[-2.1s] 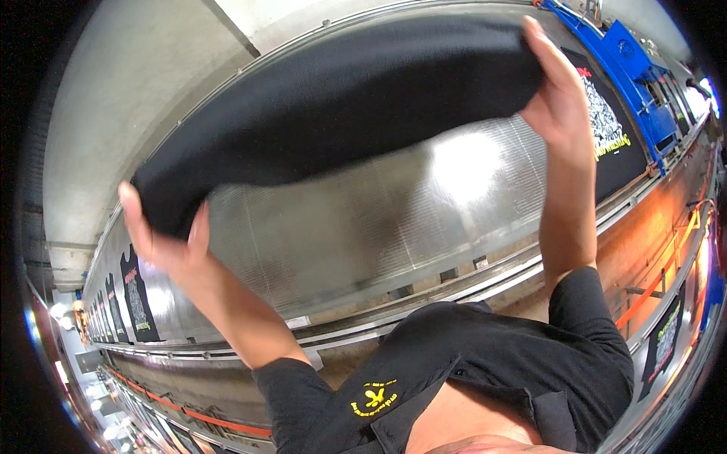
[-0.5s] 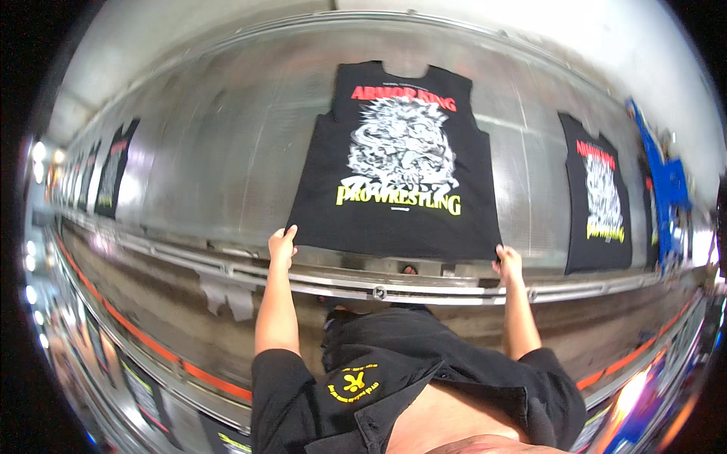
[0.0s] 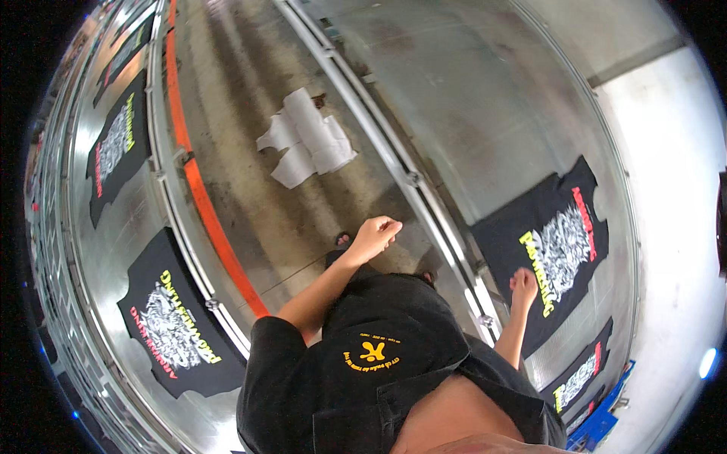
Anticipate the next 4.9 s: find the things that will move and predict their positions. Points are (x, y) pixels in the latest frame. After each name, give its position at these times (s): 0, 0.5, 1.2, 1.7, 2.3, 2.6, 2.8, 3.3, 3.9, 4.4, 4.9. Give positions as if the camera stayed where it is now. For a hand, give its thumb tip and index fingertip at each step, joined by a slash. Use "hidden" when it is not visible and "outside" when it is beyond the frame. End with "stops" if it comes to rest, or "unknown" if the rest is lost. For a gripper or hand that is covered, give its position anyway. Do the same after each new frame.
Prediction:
left hand: (401, 225)/(400, 231) (282, 163)/(286, 171) (204, 81)/(208, 85) outside outside outside outside outside outside unknown
right hand: (522, 272)/(520, 272) (397, 90)/(397, 94) outside outside outside outside outside outside outside unknown

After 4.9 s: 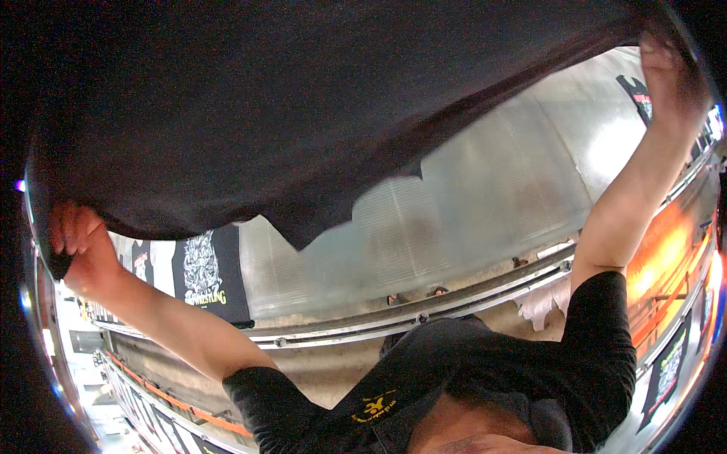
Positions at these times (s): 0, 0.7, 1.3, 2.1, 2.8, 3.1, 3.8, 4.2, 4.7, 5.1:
black printed shirt panel: (329, 102) (361, 62) (396, 184) (385, 194) stops
black printed shirt panel: (207, 268) (207, 268) (207, 268) (207, 268) (207, 268) (204, 267) (207, 265) (189, 265) (207, 263) (198, 250)
left hand: (45, 241)/(54, 250) (144, 154)/(154, 140) (316, 276)/(318, 279) (286, 363)/(293, 364) (211, 374)/(215, 373) (191, 356)/(194, 356) (188, 320)/(190, 327) (174, 306)/(175, 311) (188, 310)/(197, 318) (171, 267)/(172, 274)

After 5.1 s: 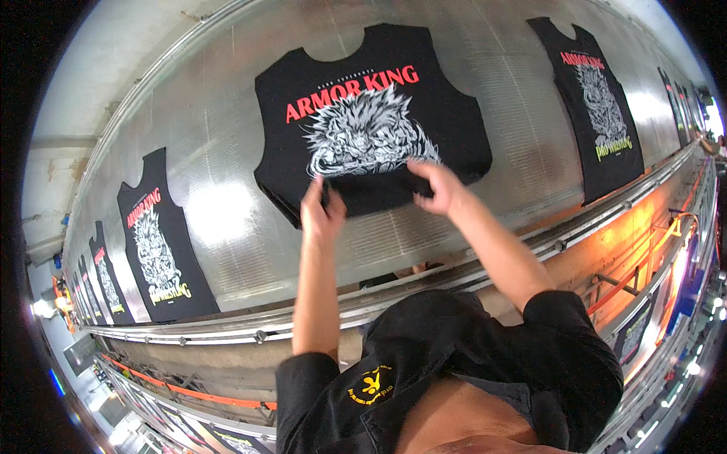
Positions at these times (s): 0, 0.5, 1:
black printed shirt panel: (366, 134) outside (323, 47)

